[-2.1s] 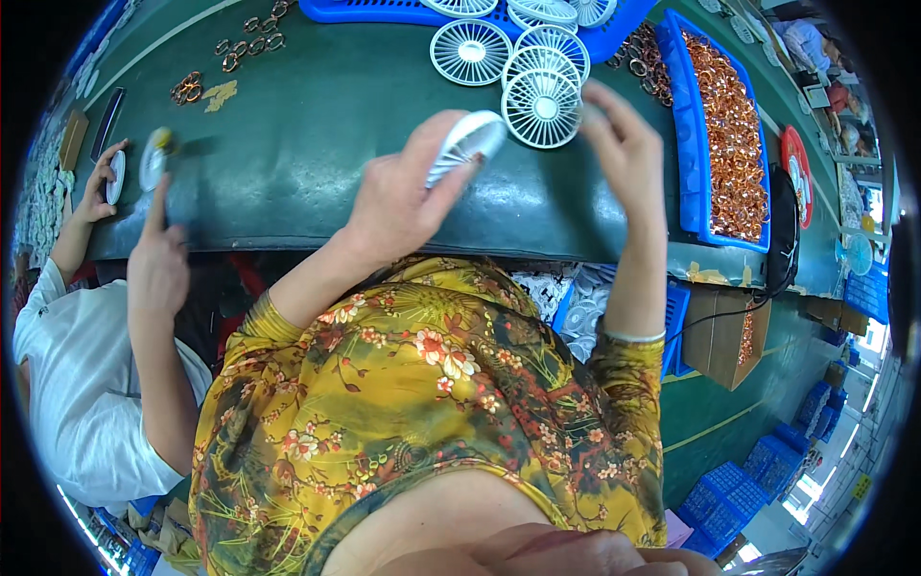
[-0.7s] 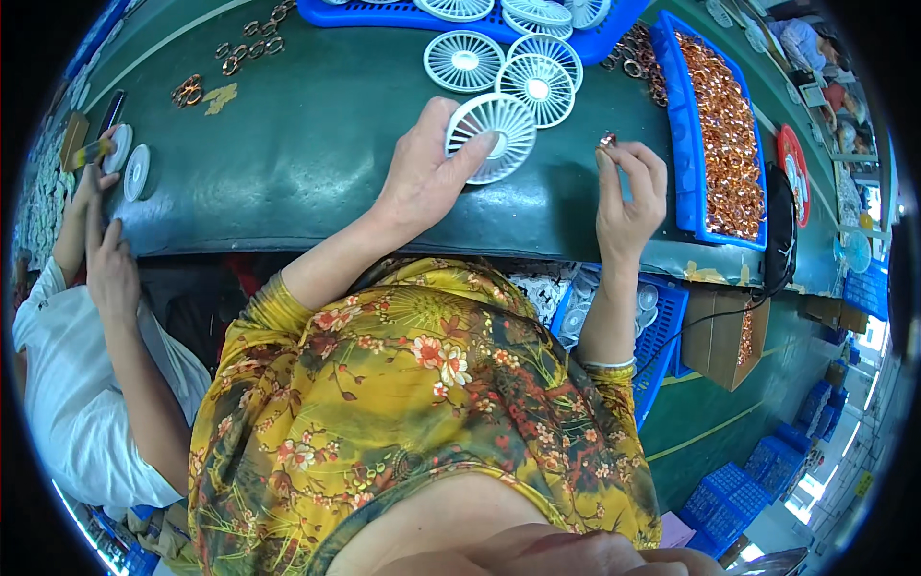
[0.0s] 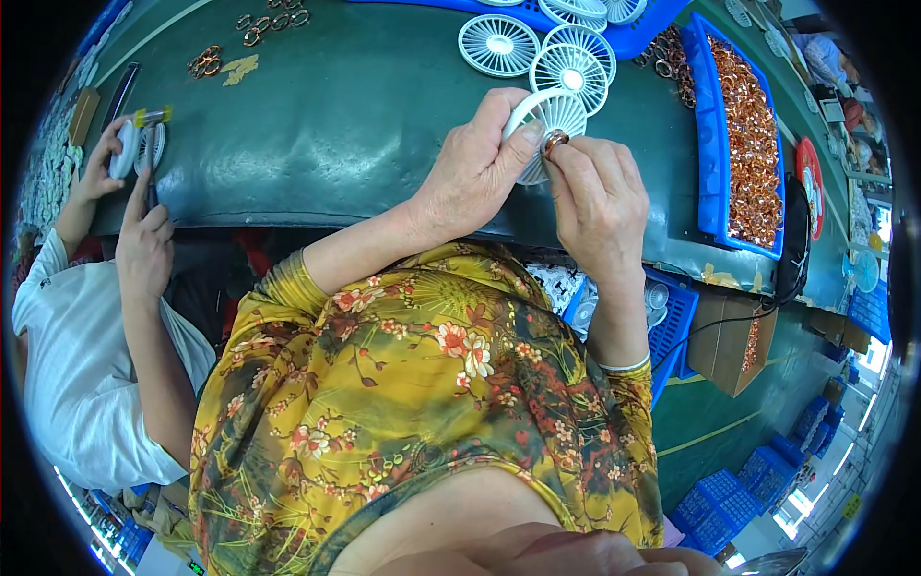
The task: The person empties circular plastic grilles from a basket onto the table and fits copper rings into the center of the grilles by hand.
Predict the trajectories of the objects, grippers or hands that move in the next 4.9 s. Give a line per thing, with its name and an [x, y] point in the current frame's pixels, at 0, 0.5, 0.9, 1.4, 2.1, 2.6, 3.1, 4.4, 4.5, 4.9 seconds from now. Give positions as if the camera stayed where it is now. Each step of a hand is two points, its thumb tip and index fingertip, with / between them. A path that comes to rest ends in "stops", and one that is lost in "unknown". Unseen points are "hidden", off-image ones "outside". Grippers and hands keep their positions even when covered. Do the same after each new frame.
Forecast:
white round plastic grille: [544, 134] [548, 171] [488, 128] [359, 95] [236, 84] stops
white round plastic grille: [568, 78] [568, 78] [568, 78] [568, 78] [566, 88] [559, 123] [550, 136] [299, 67] stops
white round plastic grille: [498, 45] [498, 45] [498, 45] [498, 45] [498, 45] [498, 45] [498, 45] [519, 69] [536, 97] [550, 107]
copper ring: hidden hidden hidden [661, 96] [650, 123] [568, 126] [555, 135] hidden hidden hidden
copper ring: hidden hidden hidden hidden [669, 98] [669, 98] [669, 98] [609, 128] [595, 128] [562, 122]
left hand: [535, 126]/[535, 110] [547, 168]/[554, 127] [489, 148]/[482, 94] [383, 122]/[385, 83] [560, 102]/[553, 54] [544, 124]/[546, 98] [549, 142]/[549, 96] [518, 58]/[512, 47] [526, 71]/[525, 73] [534, 127]/[530, 100]
right hand: [553, 168]/[555, 151] [550, 192]/[555, 157] [610, 120]/[623, 94] [662, 100]/[668, 111] [643, 136]/[649, 131] [559, 145]/[573, 143] [552, 149]/[569, 121] [594, 143]/[608, 136] [582, 144]/[596, 137] [548, 145]/[557, 132]

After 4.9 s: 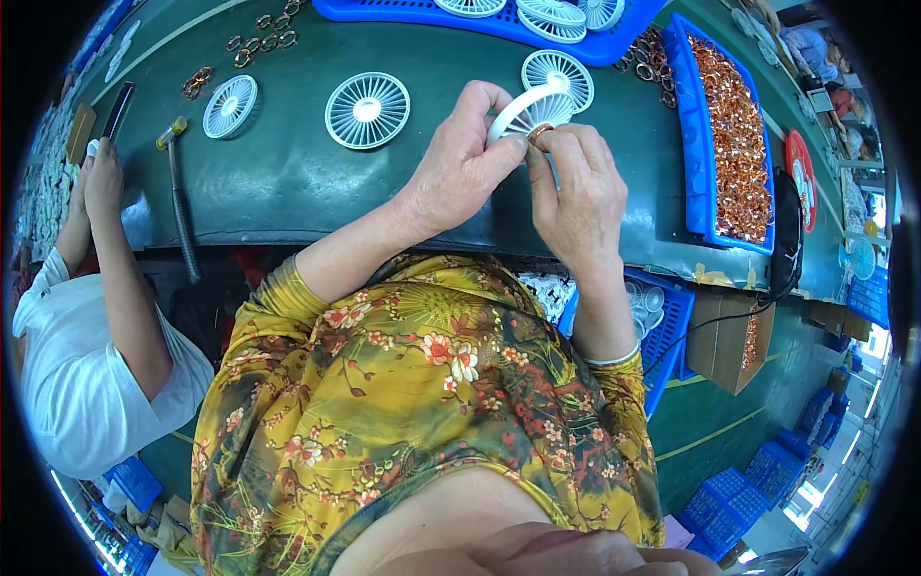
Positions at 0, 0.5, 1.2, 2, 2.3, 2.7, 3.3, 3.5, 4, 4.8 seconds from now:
white round plastic grille: [531, 118] [525, 157] [386, 95] stops
white round plastic grille: [557, 79] [557, 79] [557, 79] [498, 89] [510, 117] [537, 119] [544, 152] [551, 170] [546, 137] [465, 107]
copper ring: hidden hidden [646, 88] [638, 111] [619, 121] [551, 126] hidden hidden hidden hidden
left hand: [516, 139]/[512, 112] [532, 160]/[536, 121] [498, 135]/[504, 76] [493, 103]/[481, 84] [488, 96]/[495, 104] [519, 115]/[521, 100] [515, 145]/[524, 115] [531, 162]/[534, 128] [507, 157]/[523, 117] [716, 138]/[722, 110]
right hand: [531, 156]/[539, 142] [524, 180]/[539, 137] [631, 100]/[647, 101] [631, 113]/[640, 119] [613, 137]/[621, 132] [543, 148]/[551, 140] [535, 163]/[546, 130] [542, 182]/[541, 147] [590, 162]/[615, 127] [707, 181]/[716, 174]

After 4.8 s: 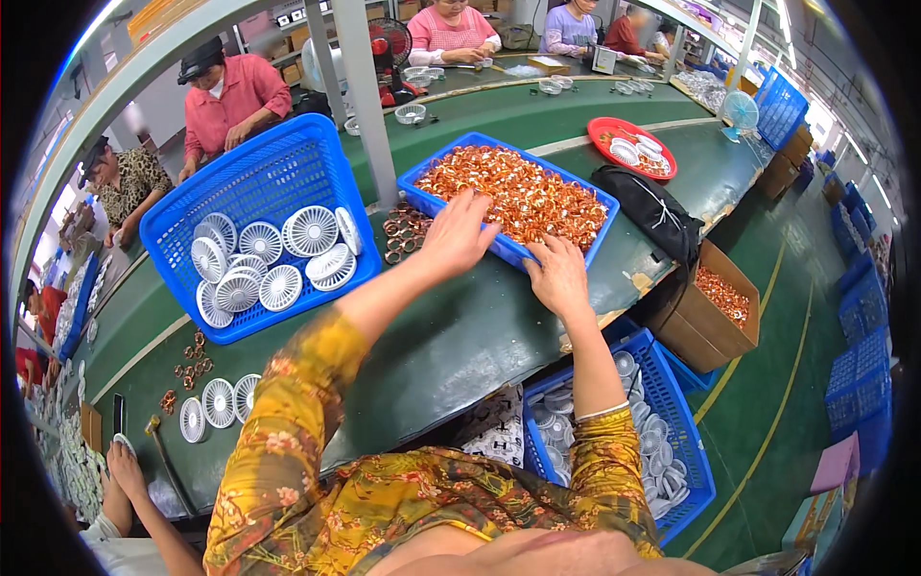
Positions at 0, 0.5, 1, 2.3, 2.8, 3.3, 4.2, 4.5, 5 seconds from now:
white round plastic grille: [310, 371] [291, 373] [291, 373] [291, 373] [283, 376] [223, 421] stops
white round plastic grille: hidden hidden hidden hidden hidden [260, 345] [260, 345] [262, 340] [331, 348]
handful of copper rings: hidden [529, 198] [545, 194] [431, 254] [403, 280] stops
blue tray of copper rings: [511, 199] [548, 202] stops
left hand: [493, 231]/[483, 204] [558, 211]/[543, 190] [563, 185]/[548, 183] [445, 245]/[427, 227] [346, 365]/[330, 339] [383, 361]/[364, 323] [322, 383]/[286, 358] [281, 343]/[247, 329] [334, 355]/[332, 349]
right hand: [527, 262]/[531, 247] [560, 258]/[568, 250] [566, 195]/[577, 200] [471, 219]/[474, 207] [462, 226]/[461, 216] [475, 254]/[414, 248] [405, 343]/[409, 328] [410, 350]/[419, 341] [427, 356]/[437, 350]

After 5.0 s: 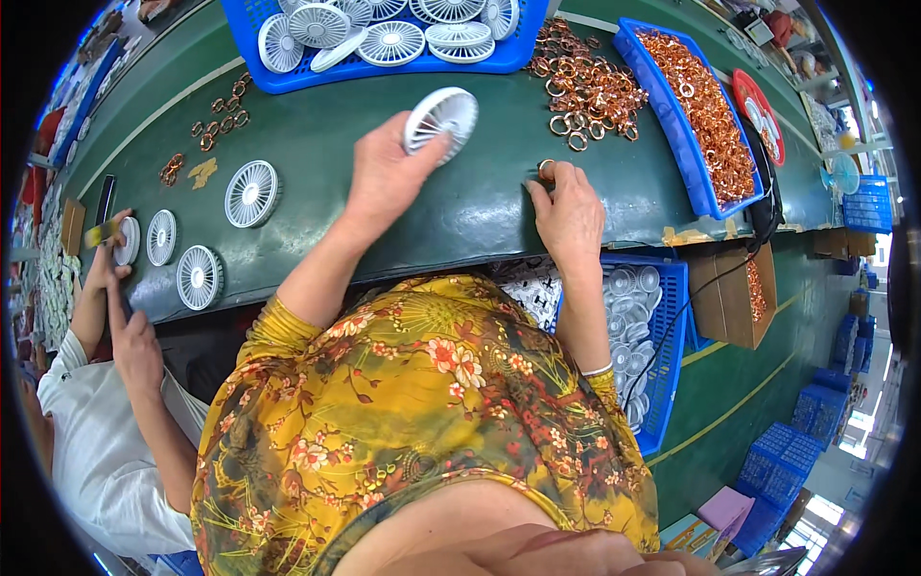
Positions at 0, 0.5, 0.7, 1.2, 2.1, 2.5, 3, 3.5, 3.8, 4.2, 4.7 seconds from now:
white round plastic grille: [440, 125] [484, 154] [479, 157] [512, 175] [498, 187] [375, 139] [293, 158] stops
white round plastic grille: hidden hidden hidden hidden [342, 52] [342, 52] [339, 53] [439, 164] [471, 155] [498, 169] [488, 185]
copper ring: [547, 168] [555, 172] [554, 175] [526, 179] [507, 202] hidden hidden hidden hidden hidden hidden
copper ring: hidden hidden hidden hidden hidden [583, 145] [586, 149] [576, 168] [548, 169] [512, 176] [494, 187]
left hand: [443, 135]/[436, 128] [492, 158]/[481, 145] [486, 159]/[474, 152] [493, 153]/[502, 159] [503, 205]/[504, 164] [381, 169]/[377, 136] [328, 52]/[284, 34] [427, 169]/[437, 120] [470, 189]/[464, 166] [478, 173]/[481, 155] [477, 179]/[482, 157]
right hand: [537, 180]/[549, 178] [541, 183]/[553, 179] [549, 182]/[558, 178] [516, 191]/[531, 188] [514, 197]/[518, 155] [570, 152]/[586, 149] [577, 149]/[589, 155] [559, 174]/[568, 178] [536, 189]/[545, 186] [503, 195]/[513, 186] [489, 204]/[498, 198]

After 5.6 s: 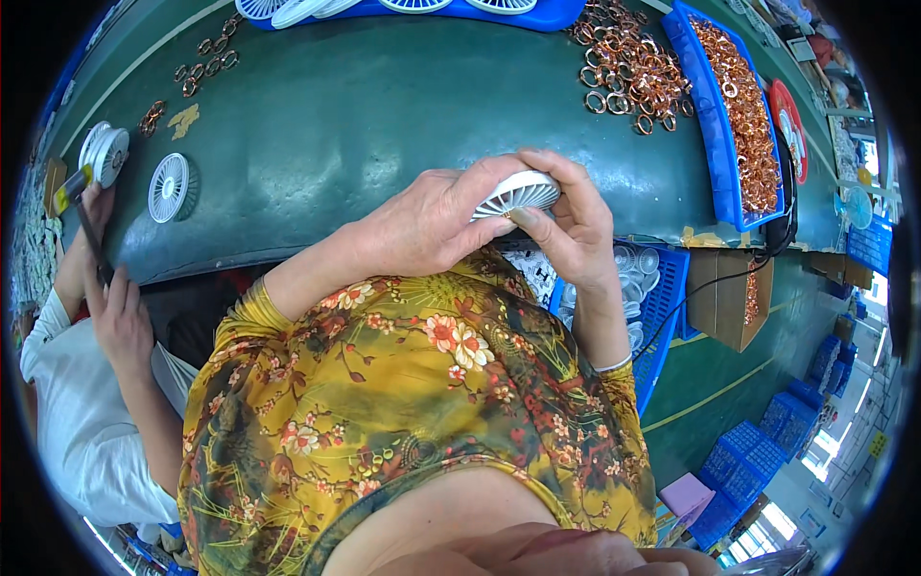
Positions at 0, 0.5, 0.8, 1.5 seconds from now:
white round plastic grille: [515, 196] [513, 156] [512, 152] [511, 140]
copper ring: [514, 215] [522, 163] [538, 165] [526, 149]
left hand: [509, 229]/[526, 163] [500, 147]/[499, 128] [499, 152]/[498, 122] [501, 183]/[499, 136]
right hand: [517, 212]/[524, 154] [516, 184]/[533, 174] [520, 179]/[544, 179] [515, 165]/[524, 158]

